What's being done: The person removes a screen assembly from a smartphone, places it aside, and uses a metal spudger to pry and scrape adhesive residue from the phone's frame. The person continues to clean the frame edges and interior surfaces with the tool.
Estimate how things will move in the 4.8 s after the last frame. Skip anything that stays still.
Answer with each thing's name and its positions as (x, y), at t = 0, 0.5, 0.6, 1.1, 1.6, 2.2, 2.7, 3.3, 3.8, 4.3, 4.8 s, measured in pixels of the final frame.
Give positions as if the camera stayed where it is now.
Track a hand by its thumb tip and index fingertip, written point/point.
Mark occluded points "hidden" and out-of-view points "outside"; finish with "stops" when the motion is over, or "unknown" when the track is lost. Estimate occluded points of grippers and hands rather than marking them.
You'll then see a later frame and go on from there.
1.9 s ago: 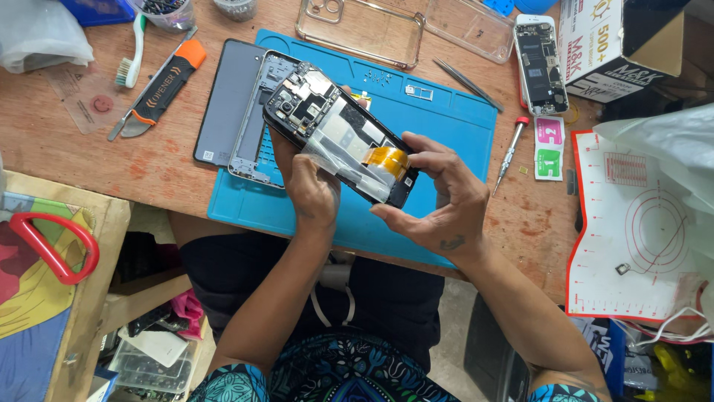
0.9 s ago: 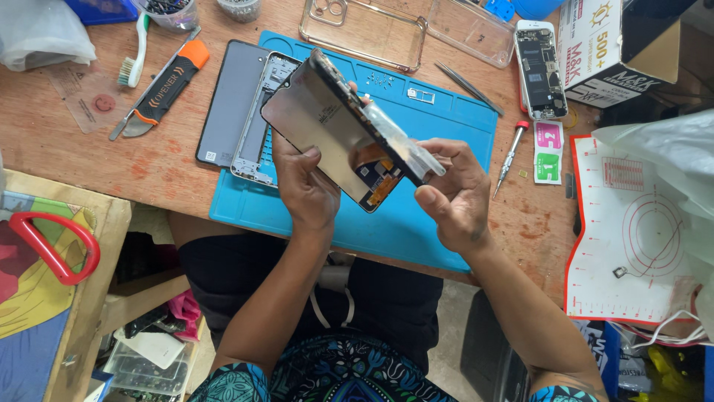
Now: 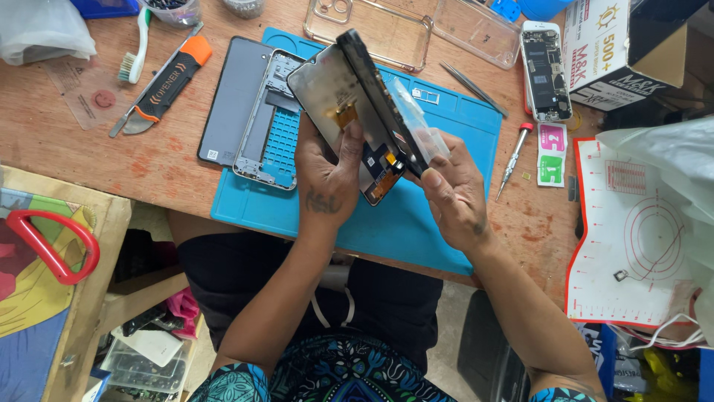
black and silver phone midframe: (385, 107) (402, 101) (409, 106) (410, 134) (413, 141) (438, 159) (498, 168) (505, 175) (444, 186) (419, 206) (420, 224)
phone screen with orange flex cable: (340, 123) (341, 128) (345, 134) (345, 153) (352, 157) (371, 172) (356, 170) (267, 165) (231, 200) (227, 210) (228, 238)
left hand: (357, 124)/(348, 104) (346, 127)/(346, 109) (348, 131)/(345, 112) (343, 150)/(348, 130) (346, 157)/(355, 136) (369, 174)/(376, 149) (357, 176)/(360, 153) (270, 177)/(258, 135) (235, 209)/(227, 176) (231, 223)/(220, 191) (236, 246)/(225, 218)
right hand: (432, 173)/(421, 131) (452, 152)/(442, 115) (459, 151)/(452, 112) (440, 151)/(439, 122) (439, 156)/(436, 126) (458, 180)/(461, 147) (502, 195)/(515, 171) (516, 193)/(535, 170) (448, 218)/(451, 201) (397, 250)/(407, 228) (479, 226)/(483, 214)

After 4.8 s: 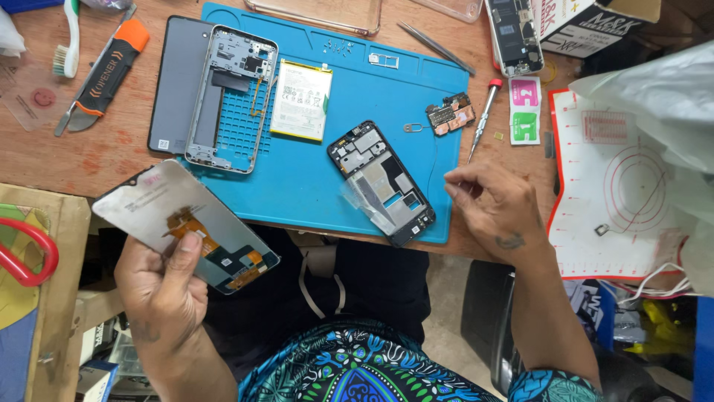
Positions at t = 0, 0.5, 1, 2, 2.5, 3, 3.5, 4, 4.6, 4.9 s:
phone screen with orange flex cable: (186, 227) (174, 295) (176, 340) (172, 326) (175, 324) (182, 319) (182, 317) (185, 315) (191, 316) (190, 316)
small copper-shielded circuit board: (451, 113) (451, 113) (451, 113) (451, 113) (451, 113) (451, 113) (451, 113) (451, 110) (419, 91) (249, 64)
left hand: (194, 233)/(182, 207) (180, 298)/(167, 273) (176, 337)/(168, 323) (174, 322)/(166, 307) (177, 322)/(167, 309) (184, 316)/(174, 307) (183, 315)/(174, 304) (185, 310)/(178, 304) (189, 310)/(185, 300) (188, 309)/(182, 298)
right hand: (451, 188)/(453, 175) (444, 359)/(422, 342) (437, 273)/(462, 271) (419, 235)/(442, 203) (420, 242)/(447, 199) (407, 235)/(444, 187) (467, 172)/(484, 154) (434, 132)/(470, 87) (469, 81)/(454, 44) (270, 52)/(267, 49)

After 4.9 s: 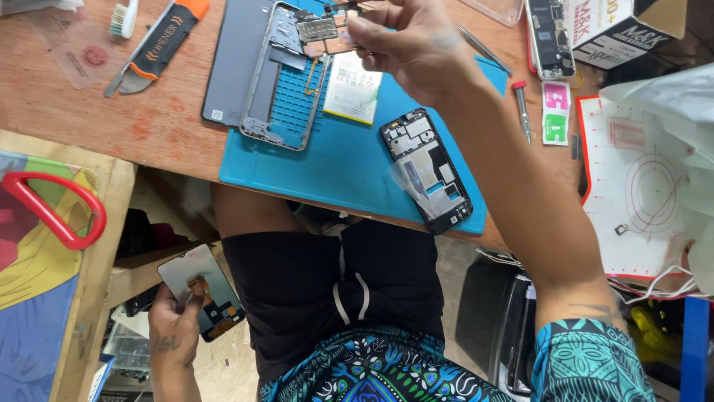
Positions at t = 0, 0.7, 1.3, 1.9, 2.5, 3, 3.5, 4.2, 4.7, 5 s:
phone screen with orange flex cable: (202, 293) (183, 303) (296, 261) (372, 164) (158, 250) (207, 349) (149, 382) (235, 253) stops
small copper-shielded circuit board: (329, 31) (307, 26) stops
metal tweezers: (485, 50) (485, 50) (485, 50) (485, 50) (485, 50) (485, 50) (485, 50) (485, 50) (487, 37) (475, 37)
left hand: (201, 284)/(194, 274) (189, 293)/(178, 287) (298, 240)/(286, 219) (365, 151)/(348, 111) (169, 228)/(135, 203) (212, 323)/(200, 306) (146, 376)/(125, 369) (259, 293)/(257, 286) (422, 95)/(424, 84) (406, 162)/(400, 139)
right hand: (352, 22)/(346, 20) (371, 156)/(359, 124) (365, 195)/(365, 176) (365, 188)/(367, 180) (364, 227)/(363, 217) (328, 250)/(323, 243) (322, 260)/(318, 249) (455, 217)/(448, 200) (490, 49)/(497, 38) (487, 41)/(492, 33)

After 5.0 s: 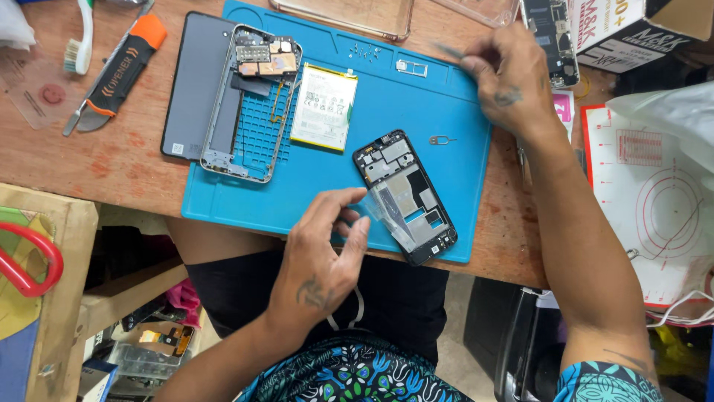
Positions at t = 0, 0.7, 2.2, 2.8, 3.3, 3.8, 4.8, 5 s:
black and silver phone midframe: (405, 197) (407, 199) (391, 172) (401, 168) (401, 168) (404, 159) stops
metal tweezers: (457, 55) (451, 219) (462, 148) (487, 136) (490, 199) (467, 235) (461, 272) (453, 272)
left hand: (363, 223)/(360, 193) (375, 228)/(371, 174) (367, 178)/(370, 153) (376, 184)/(353, 132) (412, 216)/(402, 163) (414, 237)/(426, 202) (423, 229)/(425, 196) (422, 228)/(424, 197)
right hand: (472, 59)/(477, 50) (404, 275)/(456, 202) (440, 151)/(446, 132) (482, 160)/(490, 131) (485, 215)/(485, 184) (496, 261)/(463, 231) (446, 251)/(459, 256) (441, 252)/(453, 257)

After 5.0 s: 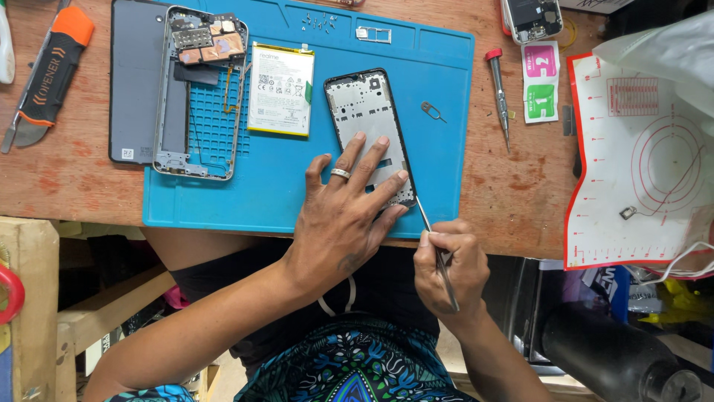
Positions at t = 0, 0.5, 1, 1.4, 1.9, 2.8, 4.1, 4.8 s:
black and silver phone midframe: (370, 140) (370, 140) (370, 140) (372, 145) (365, 154) stops
metal tweezers: (437, 252) (430, 245) (443, 237) (446, 230) (450, 238) (444, 227) (439, 217) (439, 212)
left hand: (401, 210)/(400, 176) (397, 212)/(399, 177) (397, 204)/(400, 169) (413, 168)/(416, 156) (400, 200)/(400, 187) (398, 210)/(402, 190) (399, 208)/(397, 194) (397, 206)/(395, 193)
right hand: (425, 232)/(437, 236) (419, 221)/(428, 225) (428, 215)/(437, 217) (431, 213)/(440, 212) (434, 215)/(445, 220) (427, 204)/(437, 208) (421, 193)/(430, 196) (424, 189)/(434, 193)

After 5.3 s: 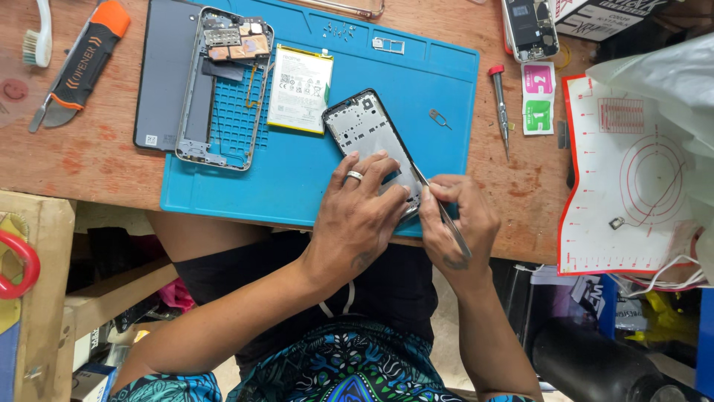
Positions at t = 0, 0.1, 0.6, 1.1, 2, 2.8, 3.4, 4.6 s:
metal tweezers: (442, 211) (450, 222) (446, 223) (442, 209) (442, 193) (458, 191) (476, 223) (479, 207)
left hand: (405, 207)/(401, 195) (405, 207)/(403, 194) (408, 207)/(404, 194) (407, 206)/(404, 195) (409, 207)/(404, 196) (404, 206)/(407, 184) (418, 217)/(405, 214) (275, 174)/(277, 163)
right hand: (428, 188)/(437, 192) (434, 197)/(442, 202) (430, 199)/(438, 200) (428, 184)/(436, 186) (426, 172)/(434, 176) (436, 173)/(442, 171) (461, 221)/(465, 216) (469, 200)/(472, 194)

